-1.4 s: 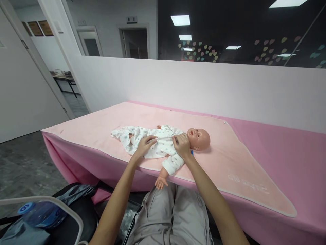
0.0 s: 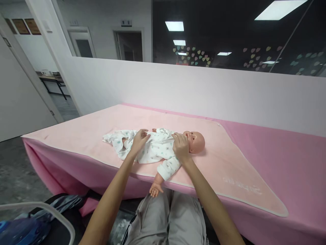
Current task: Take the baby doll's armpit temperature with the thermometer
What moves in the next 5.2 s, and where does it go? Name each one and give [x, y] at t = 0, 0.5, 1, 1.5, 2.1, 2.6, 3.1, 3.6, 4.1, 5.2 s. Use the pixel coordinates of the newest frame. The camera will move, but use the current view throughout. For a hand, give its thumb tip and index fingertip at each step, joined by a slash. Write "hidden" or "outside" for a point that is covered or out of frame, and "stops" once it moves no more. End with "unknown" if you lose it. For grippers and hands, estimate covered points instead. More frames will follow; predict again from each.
blue and white thermometer: hidden [188, 163] [190, 166] [172, 135] hidden hidden hidden hidden hidden hidden
left hand: [151, 134]/[150, 131] [176, 139]/[177, 140] [172, 138]/[173, 139] [167, 131]/[169, 133] [166, 124]/[165, 122] [168, 131]/[167, 132] [168, 132]/[165, 134] stops
right hand: [177, 139]/[172, 136] [192, 172]/[193, 175] [199, 171]/[197, 174] [177, 135]/[177, 135] [173, 134]/[171, 134] [171, 136]/[169, 135] [173, 137]/[172, 134] [200, 131]/[193, 133] [205, 135]/[195, 136] [203, 135]/[193, 136]

